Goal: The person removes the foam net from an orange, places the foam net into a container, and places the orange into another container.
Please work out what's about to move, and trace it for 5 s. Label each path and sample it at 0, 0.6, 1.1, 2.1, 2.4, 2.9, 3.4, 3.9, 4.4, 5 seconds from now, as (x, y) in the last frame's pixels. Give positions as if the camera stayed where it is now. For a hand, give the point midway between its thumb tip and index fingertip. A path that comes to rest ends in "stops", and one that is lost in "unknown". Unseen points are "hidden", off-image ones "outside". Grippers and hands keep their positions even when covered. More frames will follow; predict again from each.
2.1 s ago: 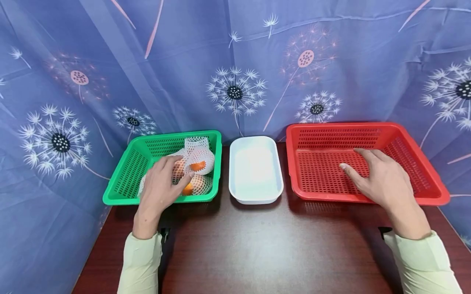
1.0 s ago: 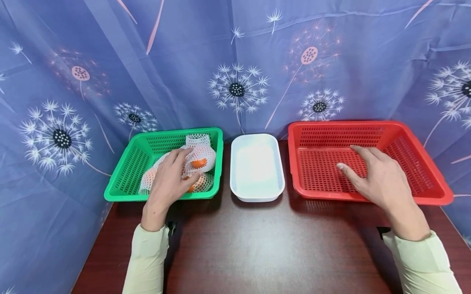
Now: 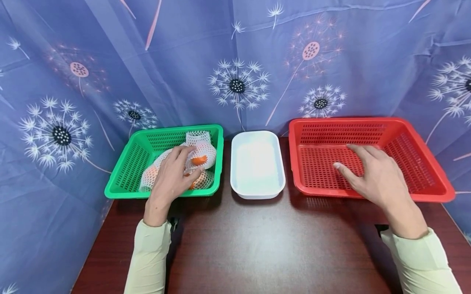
right hand: (345, 156) (343, 156) (342, 156) (337, 158) (337, 158) (333, 159) (324, 163) (320, 166) (318, 168) (314, 170)

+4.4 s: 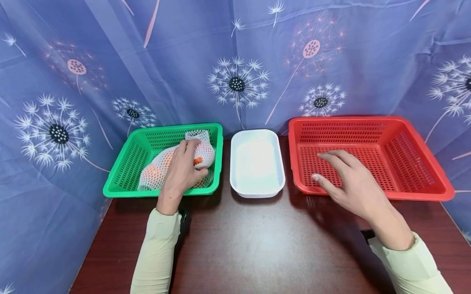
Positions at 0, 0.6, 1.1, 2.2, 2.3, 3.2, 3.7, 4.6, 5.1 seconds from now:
orange: (202, 156) (200, 155) (199, 153) (214, 158) (218, 160) (232, 173) (243, 181) (264, 194) (267, 198)
white foam net: (204, 154) (201, 154) (200, 153) (213, 158) (216, 160) (229, 173) (240, 181) (262, 194) (265, 197)
left hand: (205, 154) (200, 154) (197, 153) (214, 160) (216, 162) (228, 173) (239, 180) (257, 192) (261, 195)
right hand: (319, 167) (314, 169) (313, 172) (313, 171) (313, 172) (310, 174) (305, 180) (293, 197) (293, 201)

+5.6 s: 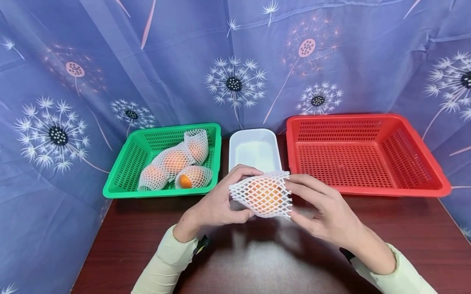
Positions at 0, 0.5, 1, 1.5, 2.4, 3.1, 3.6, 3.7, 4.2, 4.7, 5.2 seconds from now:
orange: (266, 196) (271, 197) (275, 199) (276, 202) (281, 200) (282, 199) (282, 199) (283, 199) (287, 197) (289, 194) (293, 188)
white foam net: (263, 195) (268, 197) (271, 199) (272, 201) (273, 199) (274, 198) (273, 198) (274, 198) (272, 194) (270, 191) (268, 186)
right hand: (286, 199) (288, 201) (284, 204) (285, 207) (286, 207) (286, 205) (286, 206) (287, 206) (290, 199) (291, 195) (294, 189)

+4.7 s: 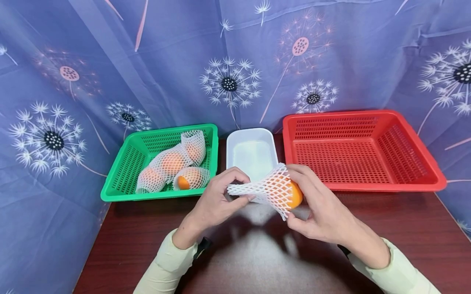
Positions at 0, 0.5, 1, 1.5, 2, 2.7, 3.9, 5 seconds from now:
orange: (286, 193) (290, 186) (295, 181) (296, 177) (299, 171) (303, 167) (305, 162) (303, 163)
white foam net: (267, 190) (265, 185) (260, 182) (258, 177) (260, 178) (258, 179) (261, 182) (261, 183)
left hand: (254, 192) (251, 188) (248, 183) (245, 178) (246, 180) (245, 180) (252, 181) (251, 182)
right hand: (288, 193) (291, 187) (297, 182) (298, 178) (300, 171) (303, 167) stops

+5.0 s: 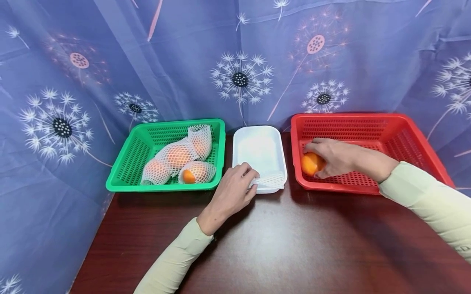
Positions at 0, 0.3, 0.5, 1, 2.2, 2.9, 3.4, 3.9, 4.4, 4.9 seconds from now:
orange: (312, 163) (311, 165) (311, 167) (312, 169) (314, 171) stops
white foam net: (269, 181) (268, 181) (267, 180) (266, 178) (259, 172) stops
left hand: (258, 180) (259, 180) (260, 181) (259, 179) (251, 174) (242, 169) (238, 166) (234, 165) (232, 165) (230, 165)

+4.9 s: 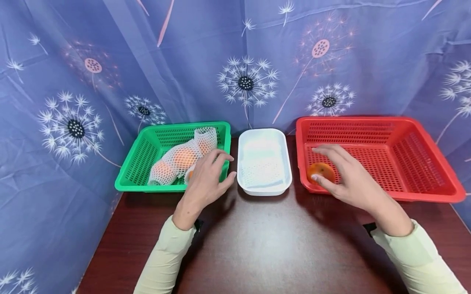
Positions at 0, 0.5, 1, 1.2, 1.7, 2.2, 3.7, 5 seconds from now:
orange wrapped in foam net: (192, 175) (192, 175) (192, 175) (192, 175) (192, 175) (208, 173) (207, 170) (203, 165)
left hand: (235, 167) (230, 167) (219, 167) (213, 167) (206, 167) (203, 171) (203, 169) (202, 162)
right hand: (316, 165) (312, 170) (312, 174) (312, 175) (311, 176) (310, 178) (305, 181) (305, 182)

